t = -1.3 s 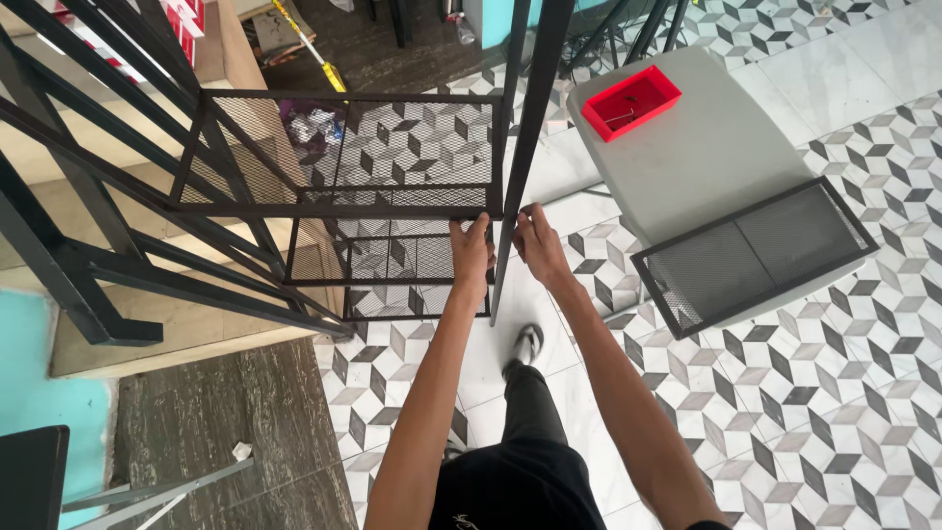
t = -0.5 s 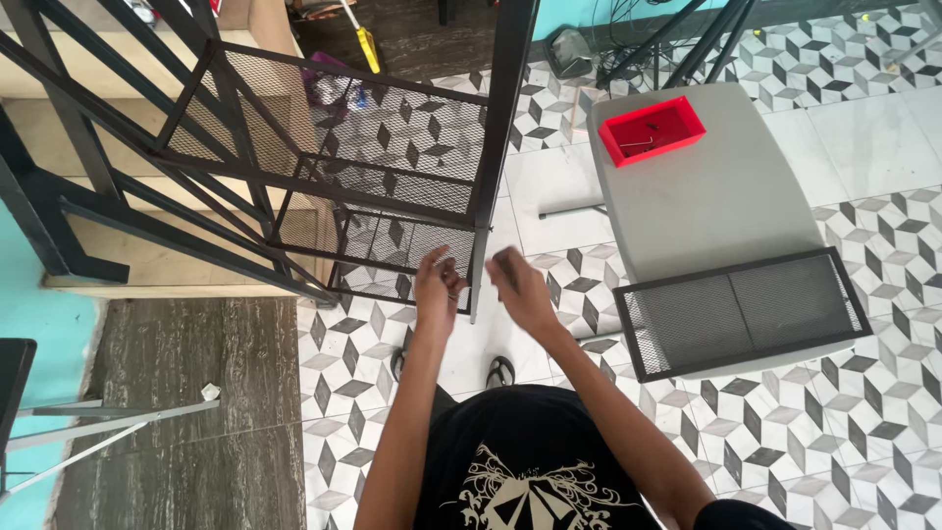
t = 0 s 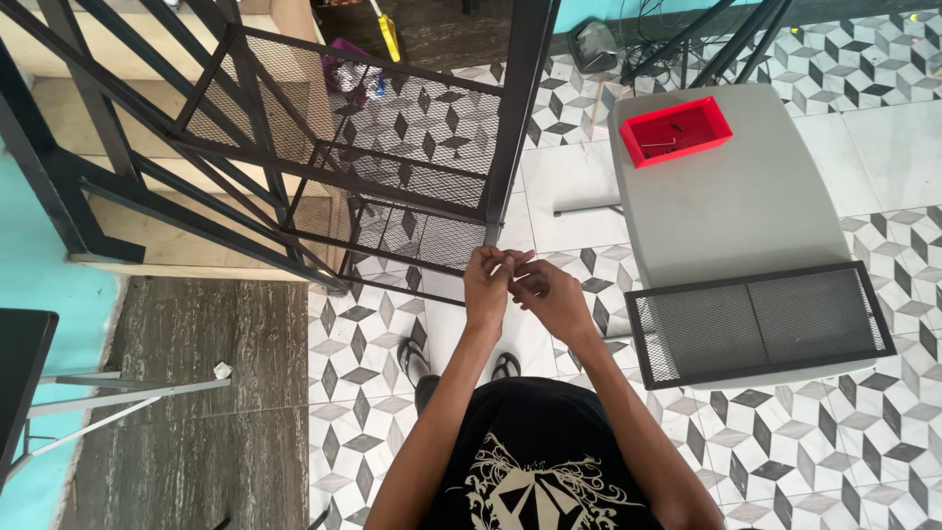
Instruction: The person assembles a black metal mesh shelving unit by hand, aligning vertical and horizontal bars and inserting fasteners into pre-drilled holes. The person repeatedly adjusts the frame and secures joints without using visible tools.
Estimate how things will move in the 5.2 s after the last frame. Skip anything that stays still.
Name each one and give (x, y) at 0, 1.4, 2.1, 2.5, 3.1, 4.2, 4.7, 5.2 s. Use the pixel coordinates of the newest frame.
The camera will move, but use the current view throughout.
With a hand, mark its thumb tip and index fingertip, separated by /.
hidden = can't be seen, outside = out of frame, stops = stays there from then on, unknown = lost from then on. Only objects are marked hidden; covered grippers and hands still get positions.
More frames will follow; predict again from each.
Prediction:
small silver hex key: (514, 274) (522, 215) (515, 208) (518, 196) (507, 208) hidden (507, 227) (511, 228)
left hand: (507, 261)/(502, 257) (482, 225)/(484, 228) (489, 230)/(485, 215) (507, 212)/(502, 218) (500, 213)/(496, 215) (470, 208)/(478, 219) (471, 214)/(480, 213) (469, 219)/(479, 219)
right hand: (517, 288)/(521, 280) (524, 222)/(517, 222) (518, 218)/(514, 209) (515, 208)/(518, 184) (515, 209)/(510, 195) (487, 231)/(485, 227) (512, 234)/(516, 226) (509, 231)/(514, 229)

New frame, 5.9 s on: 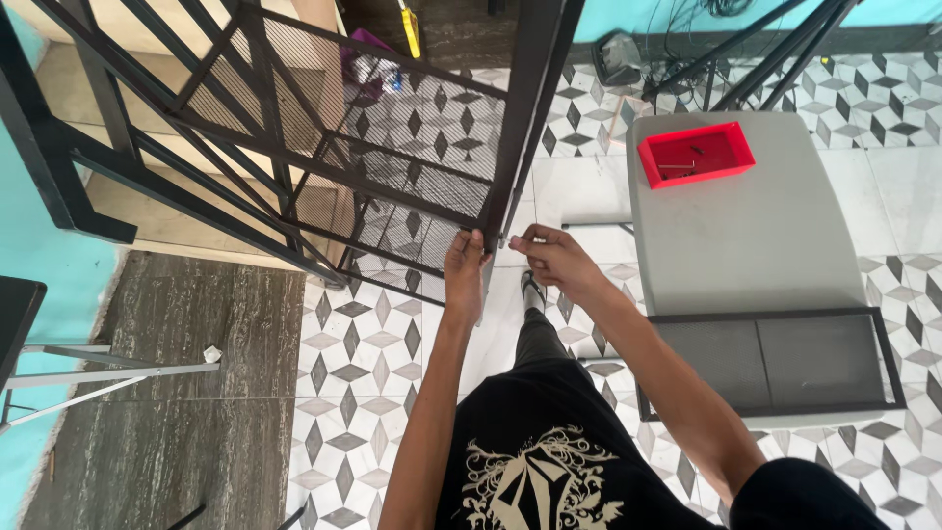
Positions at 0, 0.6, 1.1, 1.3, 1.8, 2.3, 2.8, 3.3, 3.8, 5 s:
left hand: (476, 232)/(481, 241) (515, 234)/(524, 230) (515, 237)/(523, 240) (514, 236)/(519, 240) (514, 235)/(518, 233) (515, 234)/(519, 232) (509, 236)/(514, 232) (505, 228)/(511, 225) (499, 231)/(504, 226) (506, 229)/(513, 229)
right hand: (516, 238)/(519, 250) (538, 216)/(533, 234) (545, 235)/(537, 256) (541, 257)/(545, 258) (539, 252)/(545, 260) (540, 248)/(544, 252) (535, 243)/(541, 254) (526, 245)/(536, 254) (523, 253)/(532, 244) (531, 221)/(526, 245)

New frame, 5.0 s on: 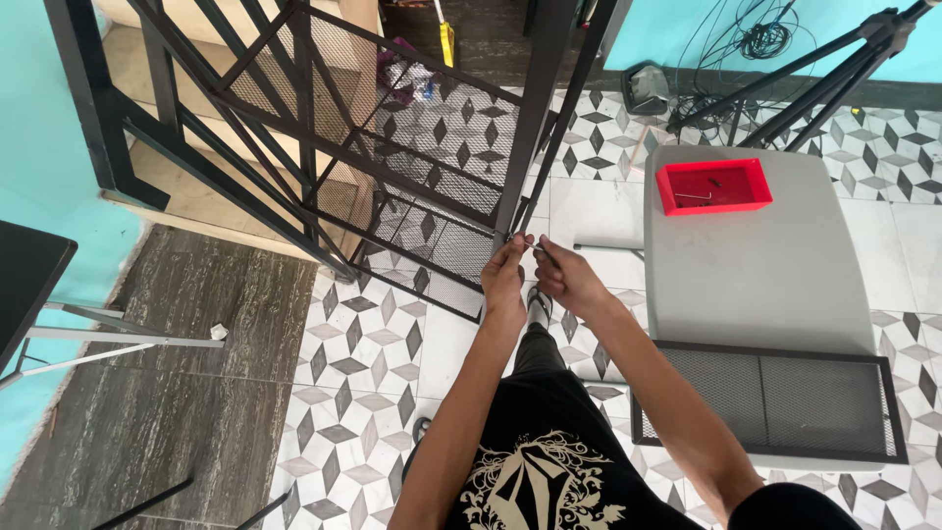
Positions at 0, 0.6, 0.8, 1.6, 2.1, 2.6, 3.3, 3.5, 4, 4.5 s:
black metal mesh shelving unit: (409, 156) (412, 155) (410, 157) (412, 161) (415, 170) (415, 165) (418, 164) (425, 164) (439, 159) (461, 163)
small silver hex key: (536, 246) (531, 245) (529, 244) (530, 249) (530, 266) (527, 256) hidden hidden hidden hidden
left hand: (520, 240)/(527, 240) (519, 238)/(527, 237) (519, 238)/(526, 242) (519, 241)/(525, 242) (515, 253)/(522, 259) (518, 249)/(528, 252) (512, 263)/(519, 275) (458, 255)/(475, 264) (482, 231)/(486, 235) (379, 229)/(394, 226)
right hand: (545, 235)/(538, 258) (540, 247)/(535, 274) (540, 244)/(540, 269) (537, 249)/(535, 271) (542, 284)/(542, 269) (554, 270)/(543, 253) (526, 283)/(535, 281) (563, 198)/(566, 194) (569, 127)/(568, 129) (543, 205)/(561, 191)

